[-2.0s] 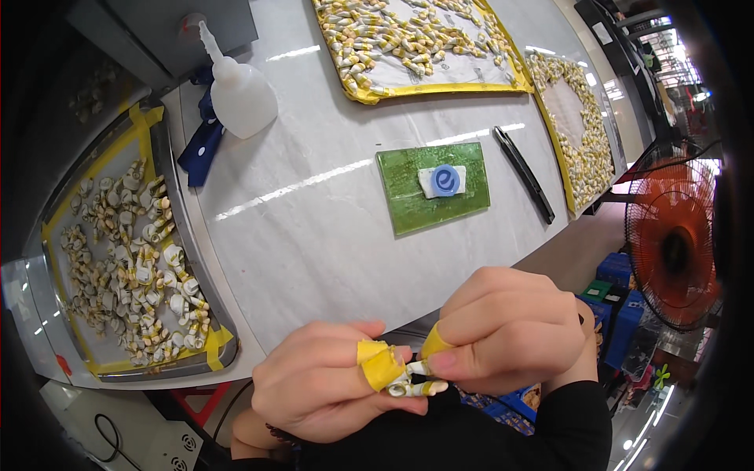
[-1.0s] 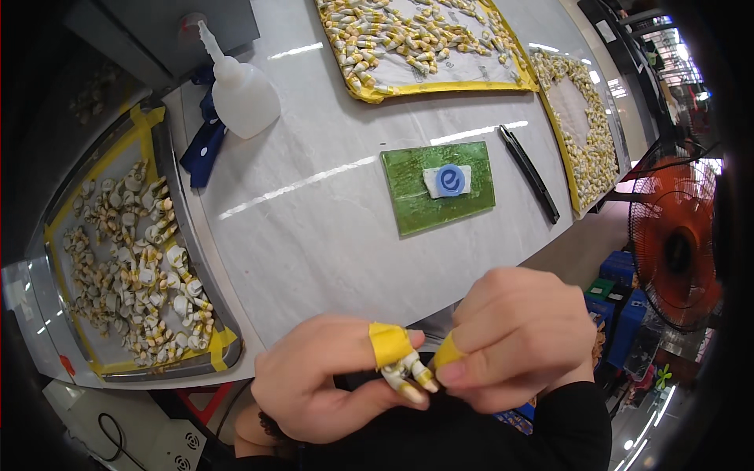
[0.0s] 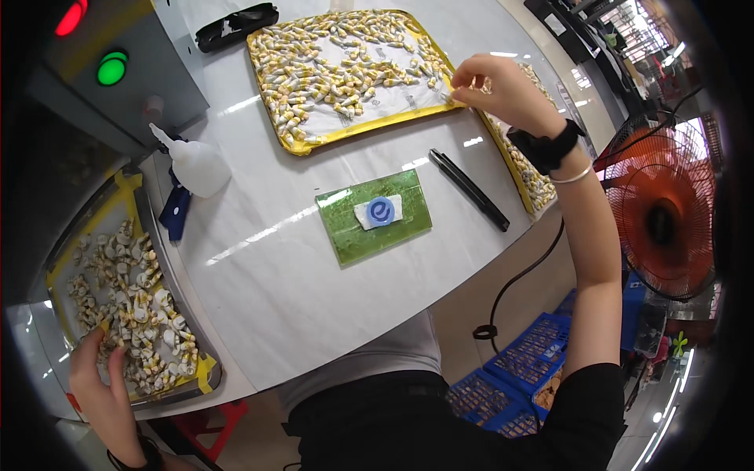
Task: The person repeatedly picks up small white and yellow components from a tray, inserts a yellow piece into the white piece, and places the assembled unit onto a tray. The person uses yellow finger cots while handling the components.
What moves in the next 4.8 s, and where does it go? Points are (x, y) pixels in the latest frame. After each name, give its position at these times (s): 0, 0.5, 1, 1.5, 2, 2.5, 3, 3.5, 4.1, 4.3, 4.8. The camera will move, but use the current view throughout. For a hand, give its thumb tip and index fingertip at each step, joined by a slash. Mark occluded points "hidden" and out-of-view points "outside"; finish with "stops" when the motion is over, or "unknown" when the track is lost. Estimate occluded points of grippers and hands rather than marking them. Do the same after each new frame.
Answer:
left hand: (112, 355)/(98, 337) (65, 257)/(55, 240) (89, 138)/(90, 125) (105, 159)/(81, 141) (56, 158)/(64, 160) (288, 319)/(275, 308) (268, 307)/(277, 264) (243, 354)/(228, 331) (263, 411)/(277, 396) (253, 407)/(267, 394) (269, 391)/(289, 381)
right hand: (464, 93)/(465, 88) (494, 85)/(498, 82) (530, 157)/(529, 152) (521, 226)/(525, 217) (524, 229)/(529, 225) (480, 280)/(492, 269) (467, 154)/(469, 145) (433, 85)/(431, 81) (407, 103)/(400, 98) (407, 212)/(412, 203) (426, 279)/(416, 274)

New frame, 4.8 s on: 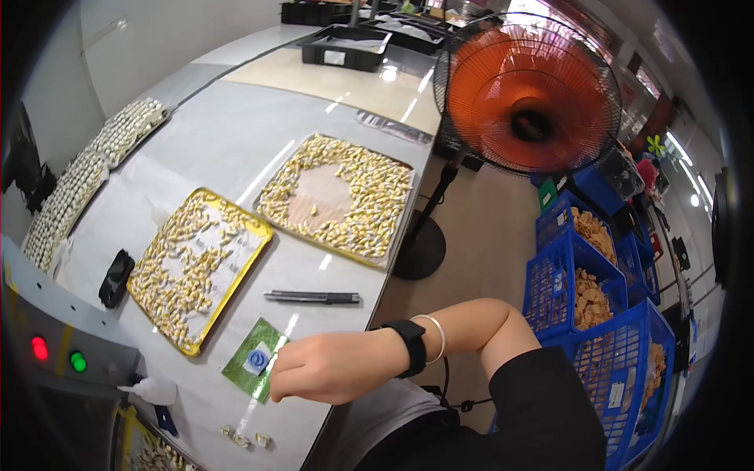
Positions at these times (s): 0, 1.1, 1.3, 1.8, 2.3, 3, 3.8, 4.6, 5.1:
white and yellow figurine torso: hidden (260, 468) outside outside (290, 470) (289, 461) outside outside outside
white and yellow figurine arm: hidden (269, 352) (265, 351) (256, 364) (266, 467) (284, 461) outside outside outside
left hand: outside outside/(264, 452) outside/(266, 448) outside/(284, 459) outside/(313, 461) outside/(281, 445) outside outside/(278, 470) outside/(266, 468)
right hand: (292, 394)/(280, 397) (280, 347)/(265, 350) (276, 343)/(264, 344) (270, 358)/(257, 360) (270, 454)/(260, 455) (288, 455)/(266, 454) (320, 193)/(304, 190) (282, 347)/(265, 351) (274, 351)/(264, 352)

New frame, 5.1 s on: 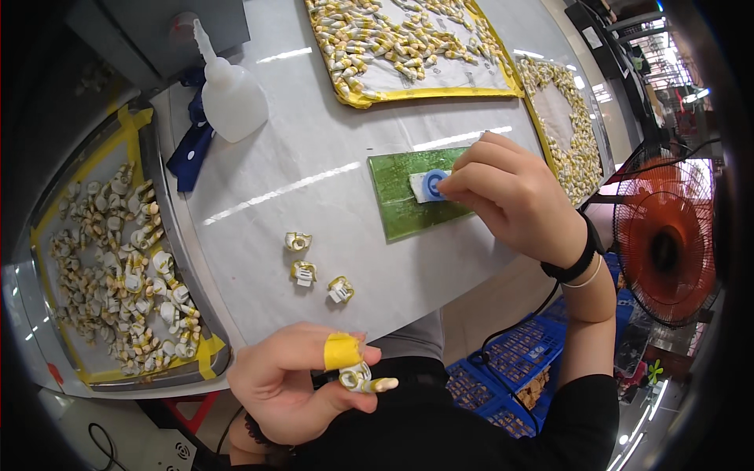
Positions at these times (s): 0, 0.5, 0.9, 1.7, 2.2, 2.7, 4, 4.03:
white and yellow figurine torso: (355, 377) (386, 383) (394, 383) (396, 373) (392, 393) hidden hidden hidden
white and yellow figurine torso: (303, 273) (303, 273) (303, 273) (303, 273) (303, 273) (303, 273) (337, 358) (341, 353)
white and yellow figurine arm: (383, 385) (416, 386) (422, 387) (392, 389) (408, 409) hidden hidden hidden
white and yellow figurine arm: (438, 188) (414, 360) (412, 370) (409, 394) hidden hidden hidden hidden
left hand: (388, 411)/(341, 345) (407, 393)/(388, 361) (408, 389)/(390, 367) (396, 381)/(386, 343) (386, 410)/(379, 378) (294, 347)/(276, 299) (319, 376)/(351, 331) (324, 370)/(352, 324)
right hand: (461, 195)/(457, 187) (427, 351)/(427, 348) (412, 366)/(431, 361) (428, 370)/(427, 359) (417, 395)/(407, 388) (519, 157)/(522, 136) (477, 178)/(482, 167) (473, 188)/(483, 180)

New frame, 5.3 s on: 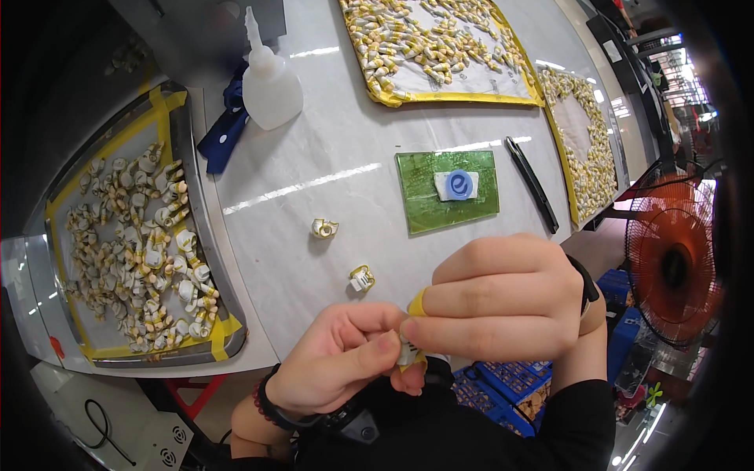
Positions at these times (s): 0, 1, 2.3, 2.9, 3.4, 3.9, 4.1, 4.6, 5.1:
white and yellow figurine torso: (409, 352) (407, 359) (358, 357) (403, 367) (414, 376) (172, 355) hidden hidden hidden
white and yellow figurine torso: (362, 279) (362, 279) (362, 279) (362, 279) (362, 279) (362, 279) (362, 279) (360, 322) (357, 376)
white and yellow figurine arm: (404, 338) (422, 375) (386, 361) (430, 370) (440, 380) hidden hidden hidden hidden
white and yellow figurine arm: hidden hidden (465, 197) (425, 350) (428, 362) hidden hidden hidden hidden
white and yellow figurine arm: hidden hidden hidden hidden hidden hidden hidden (449, 67) (489, 196)
left hand: (385, 337)/(421, 339) (402, 383)/(417, 332) (388, 383)/(342, 328) (429, 388)/(394, 349) (427, 385)/(405, 364) (152, 359)/(130, 330) (128, 314)/(101, 272) (361, 303)/(361, 278) (371, 383)/(359, 357)
right hand: (427, 329)/(422, 319) (570, 139)/(572, 135) (490, 203)/(485, 196) (436, 347)/(440, 341) (430, 359)/(439, 358) (523, 262)/(539, 239) (544, 139)/(543, 120) (457, 62)/(460, 56) (509, 201)/(504, 194)

